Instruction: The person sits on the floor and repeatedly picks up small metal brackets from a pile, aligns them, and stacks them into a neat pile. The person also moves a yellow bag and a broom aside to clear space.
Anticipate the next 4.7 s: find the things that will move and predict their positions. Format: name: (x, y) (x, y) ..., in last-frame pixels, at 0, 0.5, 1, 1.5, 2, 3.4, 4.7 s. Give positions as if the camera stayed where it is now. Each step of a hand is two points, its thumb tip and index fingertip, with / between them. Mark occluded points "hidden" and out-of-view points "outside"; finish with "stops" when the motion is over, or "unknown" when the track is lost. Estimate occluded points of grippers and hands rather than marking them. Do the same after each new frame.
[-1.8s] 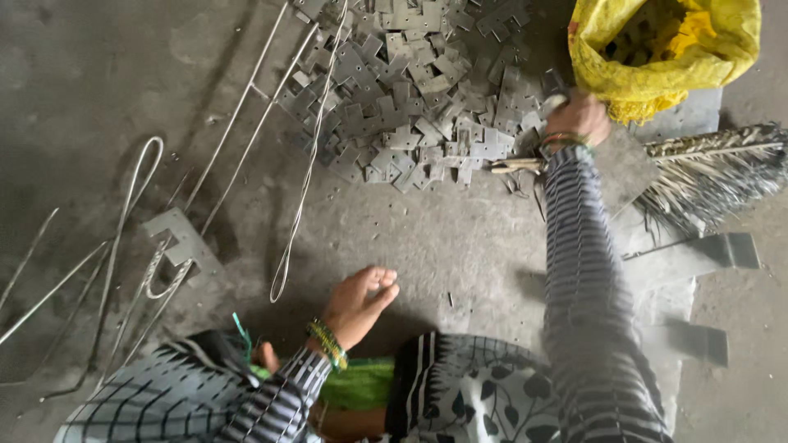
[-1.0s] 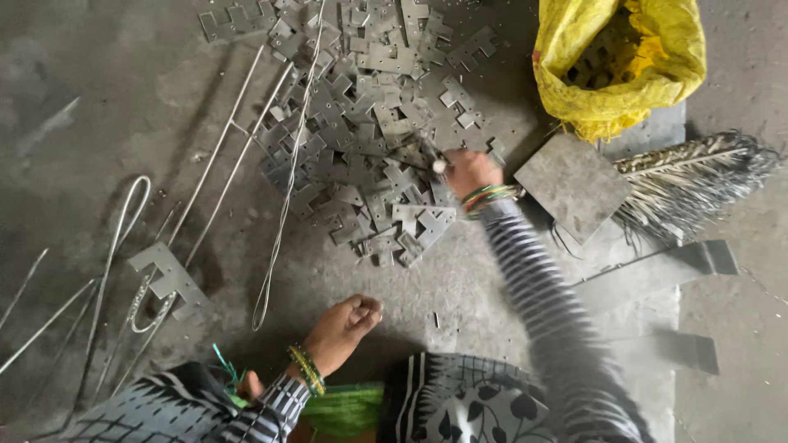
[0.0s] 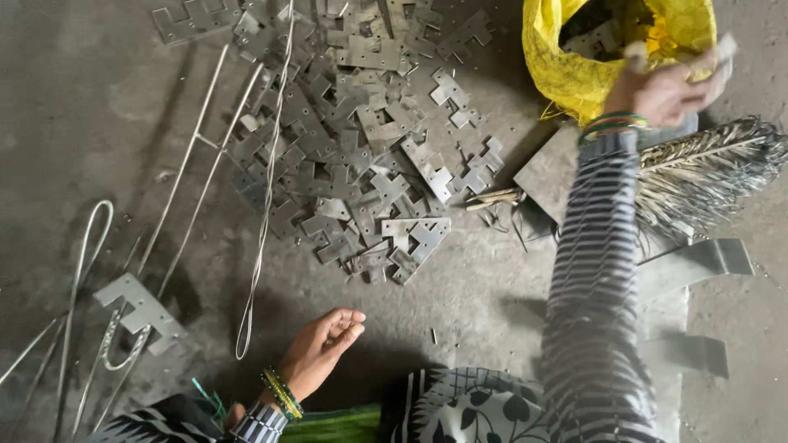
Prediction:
yellow woven bag: (613, 55) outside stops
palm leaf broom: (683, 172) (683, 172) (683, 172) (662, 176) (679, 178) (747, 88) (747, 88)
square metal sheet: (552, 178) (552, 178) (601, 213) (633, 235) (694, 291) (568, 130) (568, 130)
left hand: (358, 329)/(359, 322) (348, 337)/(348, 328) (348, 345)/(350, 332) (447, 232)/(456, 214) (544, 210)/(535, 197) outside outside/(472, 425)
right hand: (634, 59)/(721, 47) (587, 179)/(633, 144) (603, 210)/(599, 193) (645, 244)/(648, 215) (660, 304)/(667, 299) (577, 351)/(598, 332) (561, 314)/(596, 259)

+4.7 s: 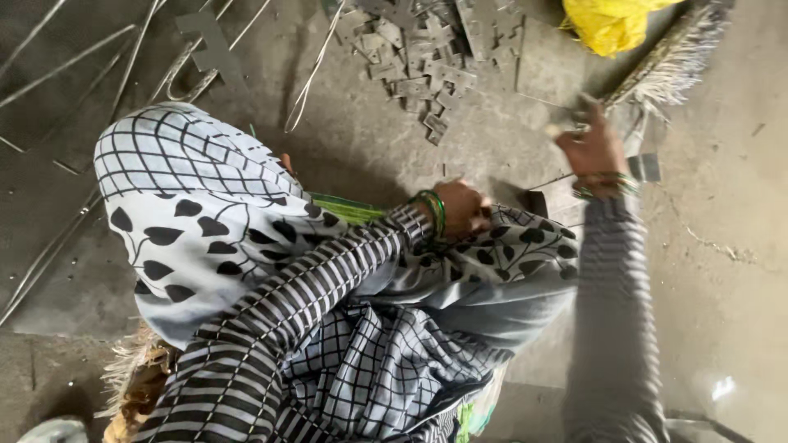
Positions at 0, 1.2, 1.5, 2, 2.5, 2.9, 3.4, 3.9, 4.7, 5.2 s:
stack of metal brackets: hidden hidden hidden hidden hidden hidden hidden (366, 89) (364, 96) (380, 114)
left hand: (481, 223)/(478, 218) (421, 241)/(411, 235) (464, 252)/(453, 249) (425, 208)/(416, 195) (415, 95)/(413, 97) (396, 103)/(395, 108) (386, 81)/(392, 88) (385, 87)/(384, 89) (374, 86)/(381, 101) (378, 87)/(381, 111)
right hand: (555, 138)/(584, 100) (623, 233)/(629, 190) (586, 221)/(586, 175) (474, 122)/(493, 106) (482, 77)/(480, 81) (485, 41)/(483, 35) (472, 72)/(471, 61) (428, 155)/(434, 125) (454, 146)/(476, 129) (408, 116)/(403, 96)

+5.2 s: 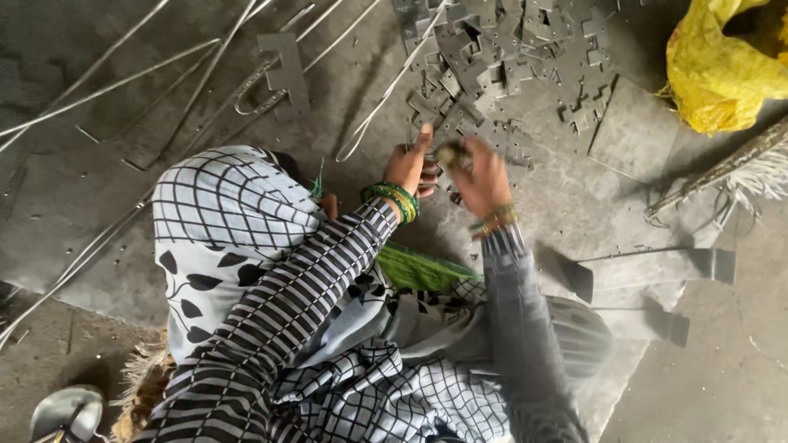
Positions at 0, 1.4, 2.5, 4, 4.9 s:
stack of metal brackets: (425, 158) (406, 126) (438, 129) (443, 177) (413, 124)
left hand: (429, 133)/(427, 153) (414, 115)/(417, 130) (452, 132)/(457, 133) (449, 141)/(466, 180) (430, 116)/(426, 133)
right hand: (453, 166)/(453, 145) (489, 154)/(499, 145) (453, 218)/(470, 225) (508, 151)/(540, 158) (496, 159)/(500, 165)

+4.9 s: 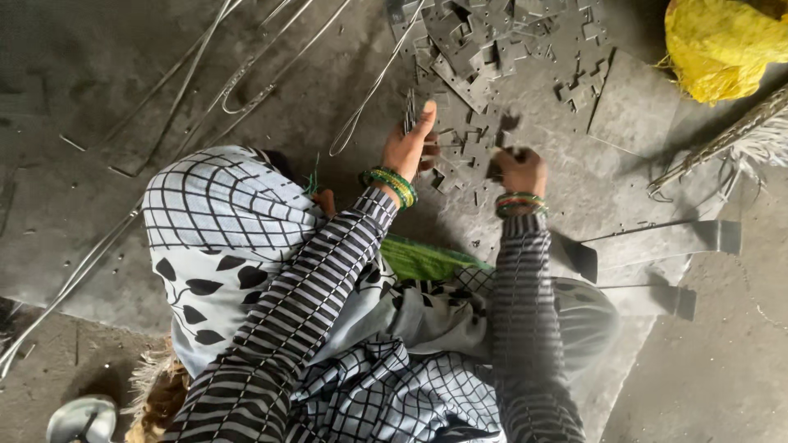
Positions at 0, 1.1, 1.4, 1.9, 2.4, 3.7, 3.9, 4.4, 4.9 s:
stack of metal brackets: (411, 121) (378, 129) (377, 124) (414, 147) (396, 130) (410, 116) (425, 123) (419, 126) (390, 117)
left hand: (429, 112)/(426, 128) (363, 87)/(398, 97) (354, 87)/(390, 94) (390, 86)/(416, 90) (395, 89)/(422, 112) (416, 95)/(429, 109) (418, 98)/(442, 110) (413, 93)/(434, 109) (385, 91)/(403, 102)
right hand: (498, 152)/(502, 157) (456, 187)/(453, 166) (441, 194)/(452, 158) (453, 169)/(455, 138) (469, 167)/(475, 160) (490, 152)/(487, 145) (503, 116)/(504, 114) (514, 126)/(545, 128) (662, 88)/(676, 82)

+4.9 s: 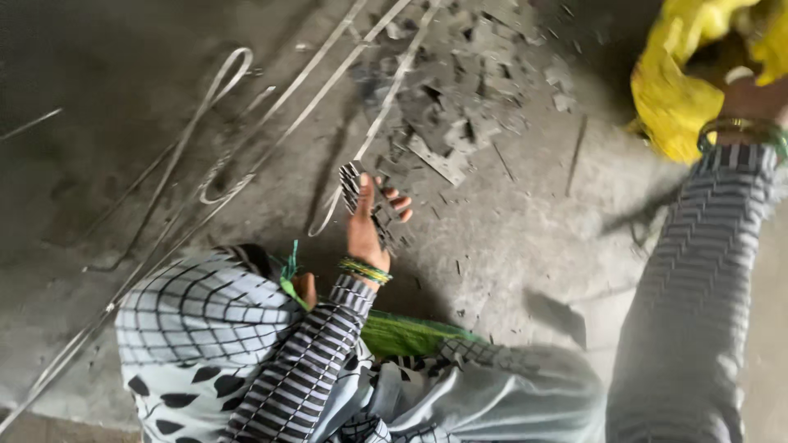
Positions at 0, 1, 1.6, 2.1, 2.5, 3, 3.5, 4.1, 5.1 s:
stack of metal brackets: (367, 201) (332, 207) (369, 203) (388, 213) (414, 232) (421, 233) (415, 230) (407, 208) (407, 216)
notched metal bracket: hidden hidden (446, 217) (466, 208) hidden hidden hidden hidden hidden
left hand: (359, 179)/(380, 182) (312, 181)/(333, 183) (364, 174)/(373, 177) (394, 184)/(404, 188) (412, 201)/(440, 213) (403, 194)/(445, 214) (403, 196)/(435, 203) (414, 195)/(436, 193) (406, 198)/(430, 186)
right hand: (645, 144)/(659, 137) (398, 163)/(390, 131) (467, 204)/(477, 184) (496, 203)/(499, 199) (455, 199)/(459, 182) (477, 195)/(491, 179) (516, 180)/(501, 160) (494, 192)/(497, 175) (492, 216)/(487, 210)

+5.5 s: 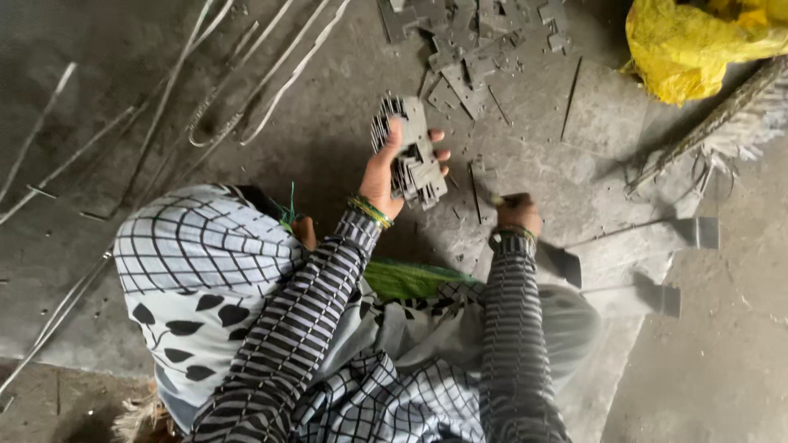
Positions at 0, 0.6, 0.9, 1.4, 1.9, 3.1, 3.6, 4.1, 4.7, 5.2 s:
stack of metal brackets: (410, 150) (413, 160) (422, 159) (396, 139) (398, 142) (390, 124) (386, 135) (418, 189) (568, 281) (565, 286)
notched metal bracket: hidden hidden hidden hidden hidden (443, 149) (497, 144) hidden hidden hidden
left hand: (390, 121)/(429, 118) (416, 128)/(440, 150) (411, 128)/(446, 132) (378, 109)/(416, 109) (411, 128)/(405, 119) (387, 115)/(402, 102) (390, 122)/(398, 113) (431, 172)/(426, 168) (582, 255)/(575, 259) (532, 295)/(534, 295)
right hand: (497, 200)/(505, 202) (517, 150)/(519, 140) (437, 103)/(435, 67) (455, 185)/(457, 155) (468, 167)/(475, 161) (443, 174)/(463, 174) (510, 157)/(518, 154) (446, 203)/(456, 179) (569, 295)/(566, 280) (563, 309)/(587, 291)

